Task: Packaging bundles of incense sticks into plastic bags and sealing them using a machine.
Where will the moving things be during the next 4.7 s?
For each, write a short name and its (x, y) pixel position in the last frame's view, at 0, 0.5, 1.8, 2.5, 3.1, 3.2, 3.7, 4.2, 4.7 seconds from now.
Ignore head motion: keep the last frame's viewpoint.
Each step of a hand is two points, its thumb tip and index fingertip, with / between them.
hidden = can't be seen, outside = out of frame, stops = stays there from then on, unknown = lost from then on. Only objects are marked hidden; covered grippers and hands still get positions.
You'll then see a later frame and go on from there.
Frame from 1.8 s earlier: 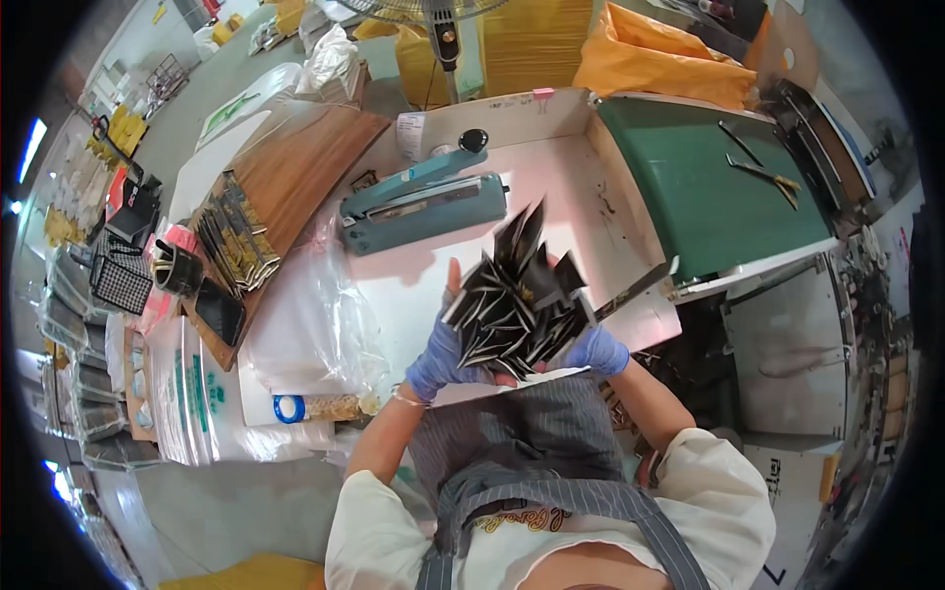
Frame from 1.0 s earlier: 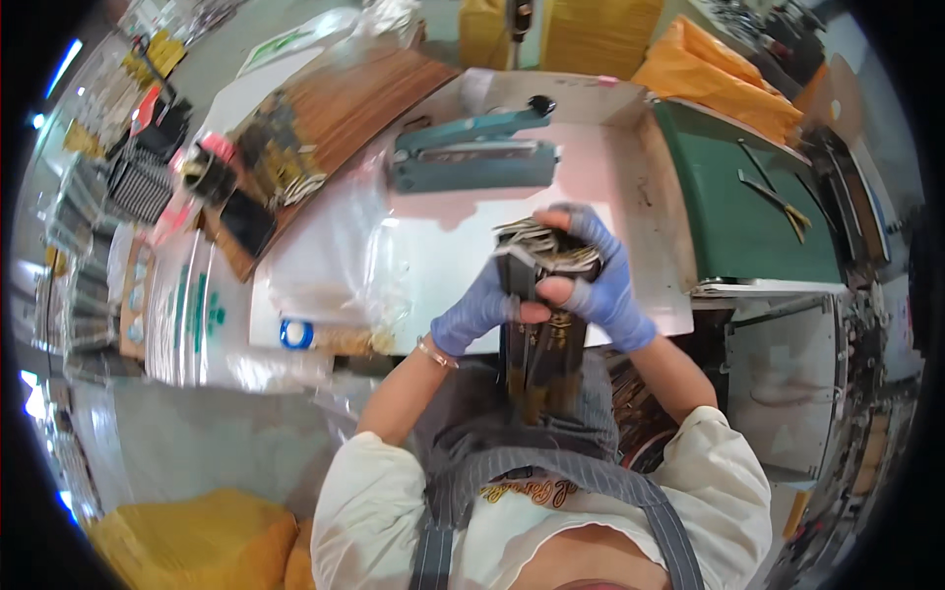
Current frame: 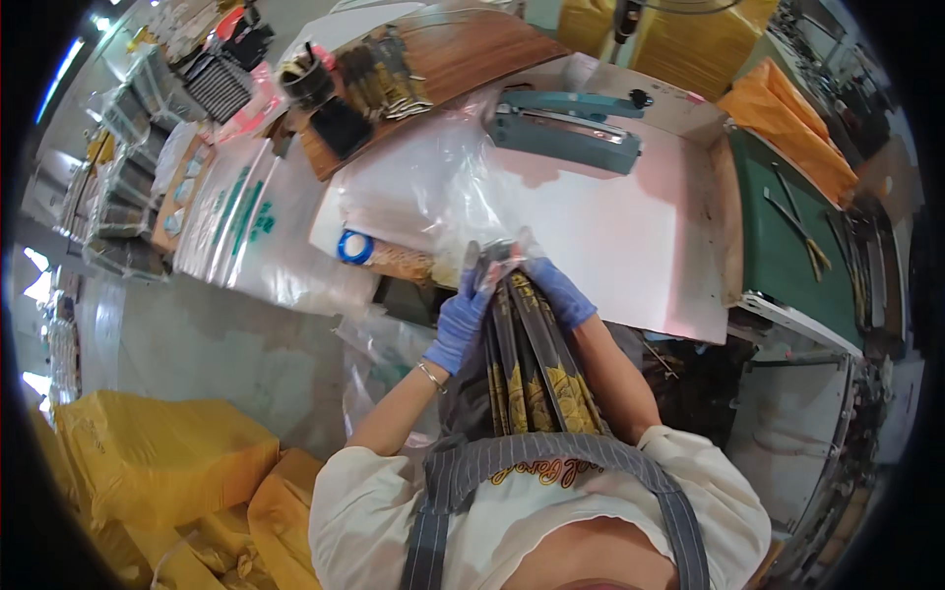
bundle of black and gold incense packets: (532, 354) (573, 361) (659, 177) (598, 187) (554, 203) (552, 203) (527, 217) stops
clear plastic bag: (465, 199) (554, 222) (626, 169) (598, 171) (556, 194) (554, 194) (534, 208) stops
left hand: (476, 294)/(500, 262) (526, 311)/(528, 324) (570, 128)/(557, 132) (595, 183)/(584, 159) (538, 164)/(541, 173) (538, 167)/(538, 176) (466, 245)/(465, 233) (469, 178)/(460, 187) (458, 159)/(447, 169)
right hand: (517, 253)/(508, 248) (612, 332)/(592, 312) (626, 162)/(638, 149) (649, 87)/(655, 89) (631, 113)/(627, 115) (631, 115)/(627, 116) (629, 124)/(641, 117) (475, 205)/(491, 183) (474, 175)/(481, 189)

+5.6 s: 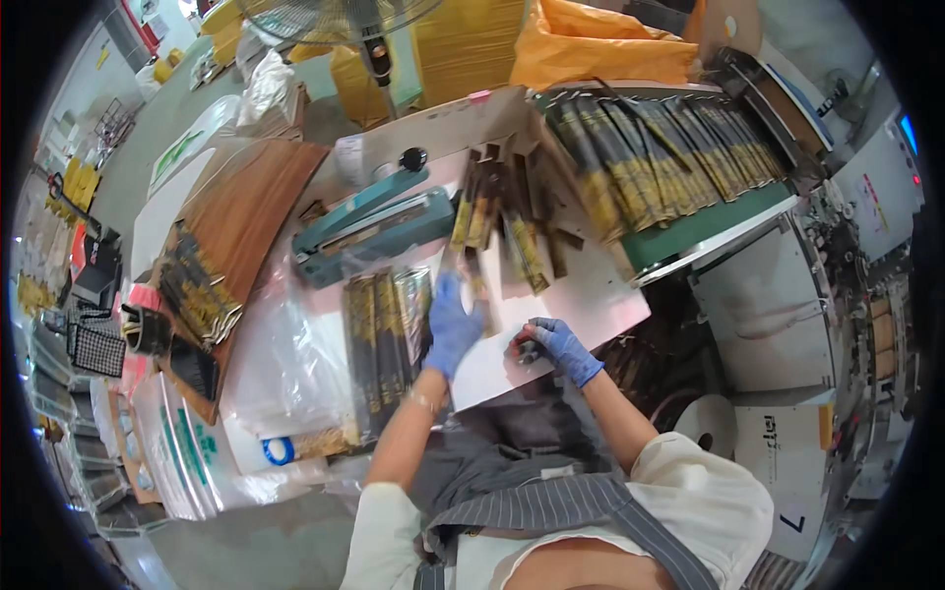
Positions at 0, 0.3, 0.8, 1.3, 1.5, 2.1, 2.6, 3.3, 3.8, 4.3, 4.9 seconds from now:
bundle of black and gold incense packets: (635, 170) (635, 170) (636, 163) (641, 162) (617, 171) (534, 219) (546, 395) (517, 306) (475, 486) (427, 536) (470, 509)
clear plastic bag: (291, 354) (291, 354) (291, 354) (291, 354) (291, 354) (291, 354) (291, 354) (291, 354) (291, 354) (285, 358) (394, 357)
left hand: (478, 294)/(459, 274) (506, 269)/(486, 246) (515, 231)/(490, 214) (539, 223)/(516, 203) (511, 228)/(497, 203) (499, 214)/(468, 221) (530, 404)/(520, 381) (496, 339)/(448, 235) (469, 387)/(498, 365) (322, 405)/(303, 379) (438, 439)/(434, 416)
right hand: (523, 329)/(517, 340) (530, 321)/(527, 314) (732, 129)/(747, 136) (730, 153)/(732, 149) (685, 156)/(688, 149) (543, 181)/(564, 175) (548, 386)/(538, 373) (541, 375)/(556, 216) (464, 363)/(436, 332) (386, 416)/(383, 419) (474, 385)/(460, 384)

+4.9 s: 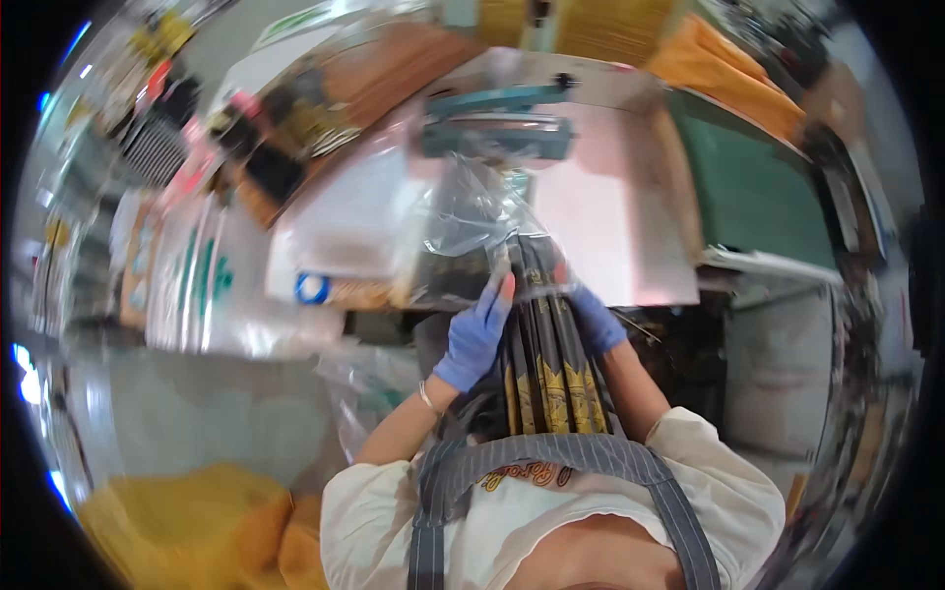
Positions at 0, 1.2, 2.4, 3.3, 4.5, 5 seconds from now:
teal heat sealer: (498, 122) (498, 122) (479, 123) (511, 136) stops
bundle of black and gold incense packets: (546, 347) (611, 182) (467, 214) hidden hidden (498, 210)
clear plastic bag: (480, 229) (605, 179) (467, 206) hidden hidden (498, 204)
bundle of black and gold incense packets: hidden (812, 198) (812, 198) (759, 206) (754, 192) (757, 193)
strip of joined black and gold wrappers: hidden hidden hidden hidden (856, 215) (851, 312)
left hand: (491, 317)/(508, 283) (600, 172)/(599, 152) (438, 205)/(428, 180) (727, 182)/(738, 140) (740, 176)/(734, 148) (756, 174)/(742, 140)
right hand: (547, 275)/(529, 276) (647, 161)/(659, 146) (537, 104)/(536, 103) (806, 199)/(819, 202) (865, 234)/(865, 239) (831, 346)/(828, 348)

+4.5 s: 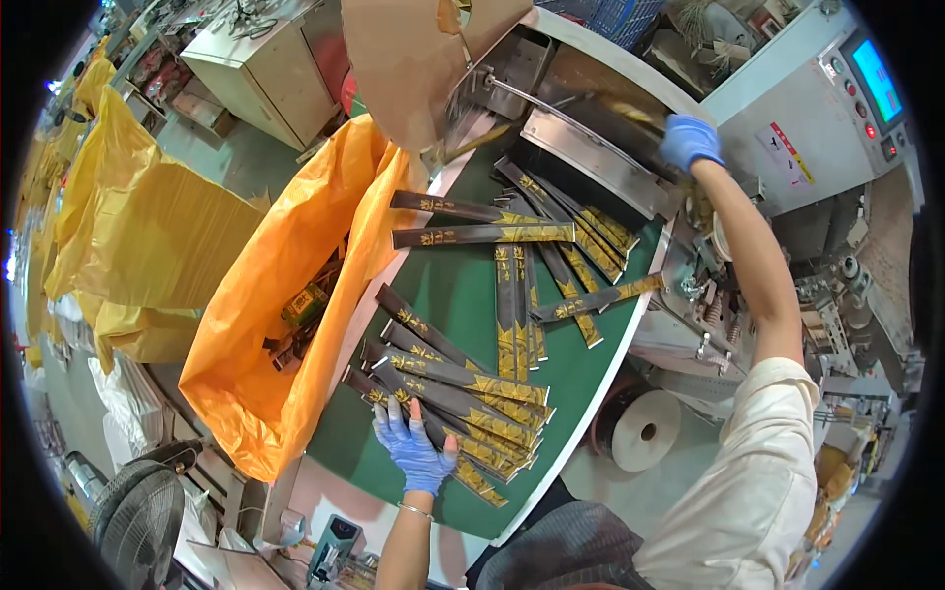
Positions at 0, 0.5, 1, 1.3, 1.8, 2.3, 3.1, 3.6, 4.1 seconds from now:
bundle of black and gold incense packets: (480, 369) (484, 376) (497, 353) (497, 353) (483, 362) (497, 337) (461, 397) (430, 490) (423, 439)
strip of joined black and gold wrappers: (632, 115) (714, 308) (613, 465) (621, 449) (653, 384) hidden hidden hidden hidden
left hand: (455, 432)/(413, 399) (466, 419)/(408, 397) (633, 494)/(618, 474) (643, 478)/(634, 467) (422, 477)/(410, 474) (443, 412)/(416, 412) (411, 446)/(370, 458) (412, 515)/(382, 504) outside
right hand: (670, 140)/(672, 137) (697, 421)/(695, 416) (623, 520)/(617, 514) (644, 499)/(638, 490) (663, 424)/(678, 406) (609, 340)/(602, 330) (465, 351)/(482, 306) (413, 502)/(416, 474) (412, 451)/(414, 423)

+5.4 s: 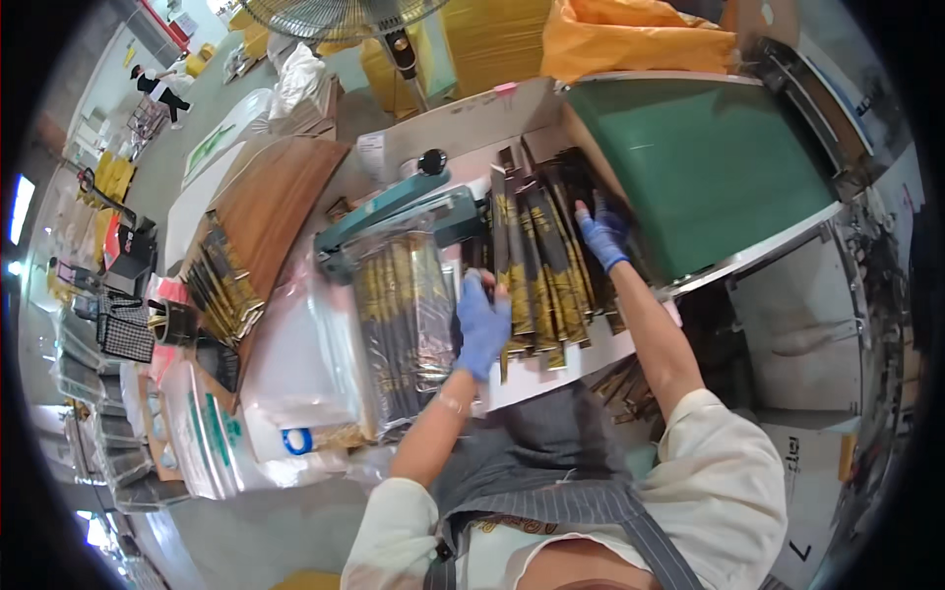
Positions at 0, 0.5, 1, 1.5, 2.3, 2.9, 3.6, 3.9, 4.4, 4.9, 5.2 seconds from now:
bundle of black and gold incense packets: (543, 258) (536, 348) (540, 356) (535, 289) (515, 445) (451, 472) (448, 474) (460, 478) (482, 484) (545, 449) (490, 366)
clear plastic bag: (303, 361) (303, 361) (303, 361) (303, 361) (303, 361) (296, 357) (299, 385) (324, 390) (349, 388) (534, 427) (489, 357)
left hand: (501, 283)/(479, 282) (555, 345)/(529, 322) (543, 342)/(522, 313) (527, 354)/(499, 260) (488, 395)/(516, 374) (328, 369)/(335, 373) (300, 415)/(307, 418) (348, 415)/(332, 403) (411, 455)/(398, 443) (485, 455)/(493, 420) (393, 293)/(394, 288)
right hand: (575, 205)/(596, 188) (549, 324)/(547, 317) (549, 319)/(537, 331) (533, 360)/(532, 260) (482, 376)/(462, 368) (372, 399)/(382, 403) (365, 403)/(370, 411) (381, 407)/(390, 416) (391, 413)/(385, 405) (595, 464)/(581, 445) (582, 312)/(592, 296)

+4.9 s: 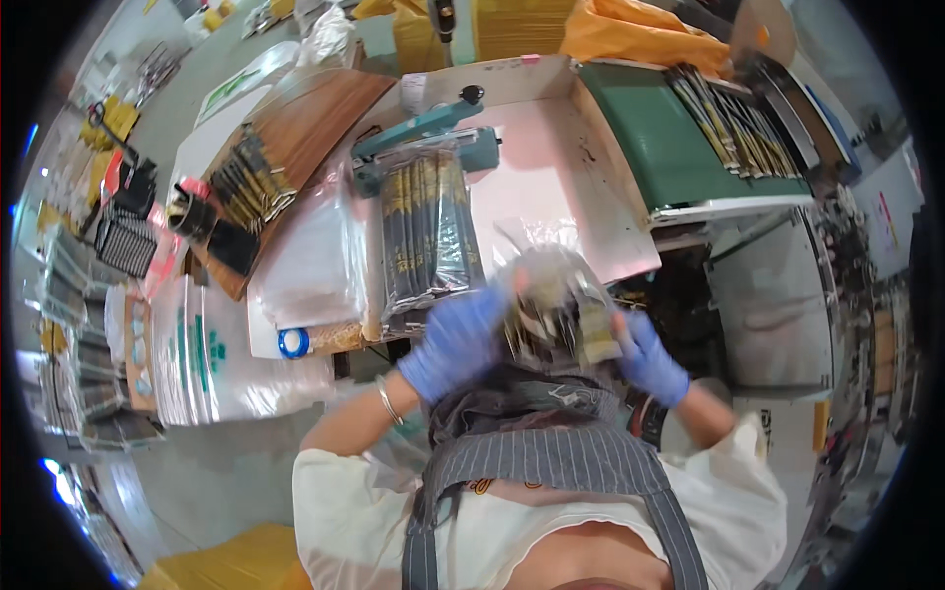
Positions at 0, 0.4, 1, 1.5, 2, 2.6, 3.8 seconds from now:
bundle of black and gold incense packets: (558, 317) (531, 204) (532, 229) (433, 225) (434, 225) (559, 226) (545, 316)
clear plastic bag: (549, 295) (531, 197) (530, 205) (433, 218) (432, 217) (568, 195) (526, 297)
large clear bag with green print: (375, 421) (375, 421) (375, 421) (375, 421) (375, 421) (375, 421) (407, 443)
left hand: (500, 328)/(516, 280) (464, 145)/(465, 142) (543, 206)/(523, 181) (404, 187)/(403, 192) (399, 219)/(402, 221) (535, 298)/(480, 225) (465, 483)/(456, 476)
right hand: (603, 329)/(587, 324) (600, 164)/(607, 152) (506, 86)/(512, 84) (478, 107)/(475, 110) (488, 111)/(485, 111) (601, 255)/(591, 224) (592, 330)/(574, 293)

